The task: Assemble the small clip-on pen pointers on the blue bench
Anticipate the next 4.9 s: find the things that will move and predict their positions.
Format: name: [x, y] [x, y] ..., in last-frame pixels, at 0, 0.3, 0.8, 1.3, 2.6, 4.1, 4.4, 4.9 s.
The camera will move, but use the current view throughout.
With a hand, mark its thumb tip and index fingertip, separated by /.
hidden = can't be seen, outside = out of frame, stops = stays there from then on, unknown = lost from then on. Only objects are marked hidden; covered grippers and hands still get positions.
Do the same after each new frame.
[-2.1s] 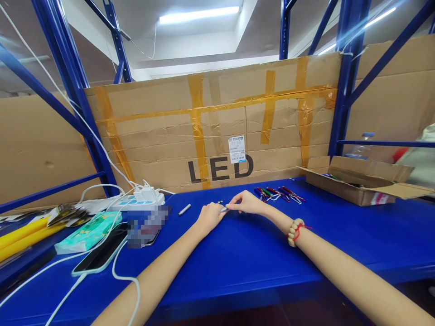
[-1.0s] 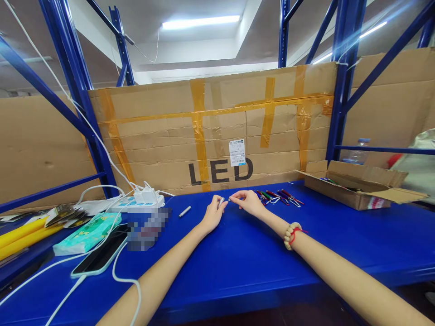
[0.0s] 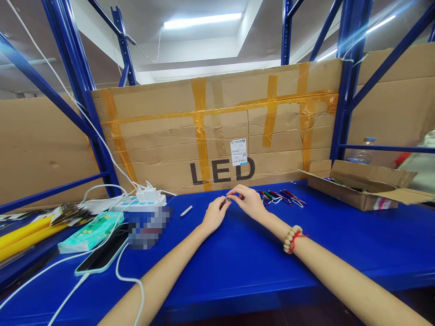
silver pen pointer barrel: [224, 203] [225, 200] [233, 206] [231, 204] [229, 206] [230, 209] [230, 208] [228, 205]
right hand: [230, 195]/[228, 197] [229, 196]/[229, 197] [235, 205]/[238, 207] [231, 203]/[234, 208] [232, 204]/[233, 203] [232, 204]/[237, 210] [229, 199]/[235, 212] [231, 194]/[235, 209]

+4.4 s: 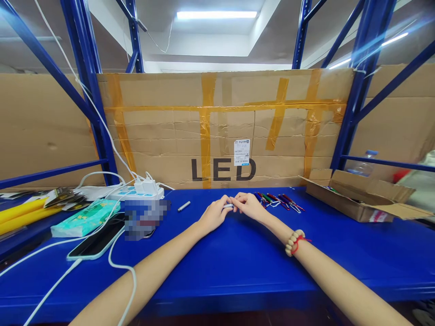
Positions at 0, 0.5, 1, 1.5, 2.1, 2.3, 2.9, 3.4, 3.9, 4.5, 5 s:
left hand: [230, 208]/[232, 207] [228, 204]/[231, 204] [227, 201]/[228, 201] [228, 203]/[230, 202] [228, 205]/[229, 205] [228, 205]/[228, 205] [228, 205]/[227, 205] [228, 207]/[228, 205] [228, 206]/[227, 205] [227, 203]/[226, 202] [226, 201]/[225, 200]
right hand: [228, 197]/[233, 211] [231, 193]/[233, 208] [229, 199]/[230, 200] stops

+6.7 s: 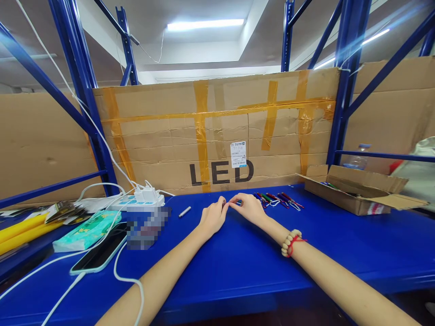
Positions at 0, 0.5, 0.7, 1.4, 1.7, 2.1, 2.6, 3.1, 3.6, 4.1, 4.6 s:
right hand: [231, 203]/[230, 204] [230, 203]/[230, 205] [229, 203]/[230, 204] [229, 204]/[230, 205] [230, 202]/[230, 204] [231, 197]/[230, 198] [231, 195]/[230, 196] [230, 196]/[229, 197] [229, 199]/[227, 200] [229, 197]/[229, 199] [227, 201]/[226, 202]

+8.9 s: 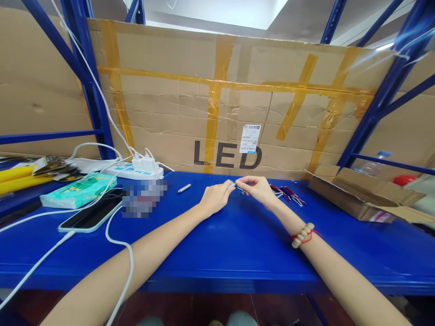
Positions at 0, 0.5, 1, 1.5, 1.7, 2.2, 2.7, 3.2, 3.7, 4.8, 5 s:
silver pen pointer barrel: [234, 186] [236, 189] [237, 191] [236, 189] [234, 189] [234, 189] [235, 195] [236, 191] stops
left hand: [233, 187]/[232, 188] [235, 192]/[237, 192] [235, 194]/[237, 193] [236, 192]/[241, 188] [235, 191]/[240, 189] [233, 190]/[237, 190] [235, 197]/[235, 198] [237, 193]/[235, 195] [237, 195]/[236, 196] [237, 194]/[239, 189] [236, 194]/[243, 188]
right hand: [235, 182]/[235, 183] [238, 190]/[239, 191] [238, 192]/[241, 196] [237, 188]/[242, 194] [236, 189]/[238, 195] [237, 190]/[238, 188] [239, 195]/[241, 196] [240, 190]/[242, 193] [241, 192]/[244, 195] [240, 191]/[239, 193] [238, 191]/[239, 195]

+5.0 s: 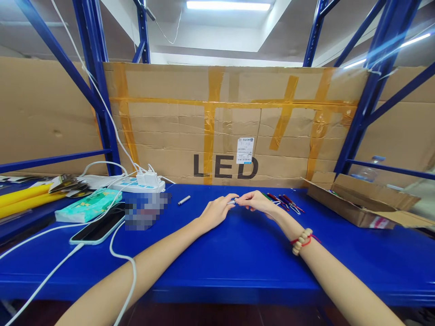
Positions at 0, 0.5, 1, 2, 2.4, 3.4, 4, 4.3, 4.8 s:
silver pen pointer barrel: [232, 201] [228, 198] [231, 204] [231, 204] [230, 201] [225, 197] [192, 178] [185, 183] hidden
silver pen pointer barrel with dark tip: [184, 200] [184, 200] [184, 200] [184, 200] [184, 200] [184, 200] [184, 200] [194, 197] [207, 193]
left hand: [232, 204]/[239, 198] [228, 199]/[233, 198] [234, 205]/[237, 207] [232, 205]/[232, 211] [232, 204]/[233, 204] [227, 197]/[225, 202] [195, 175]/[198, 183] [192, 189]/[187, 187] [212, 199]/[208, 197]
right hand: [234, 201]/[236, 205] [232, 198]/[232, 195] [234, 205]/[236, 202] [234, 202]/[238, 206] [232, 200]/[235, 203] [252, 193]/[247, 192] [254, 192]/[254, 193] [263, 183]/[260, 179] [281, 179]/[279, 174]

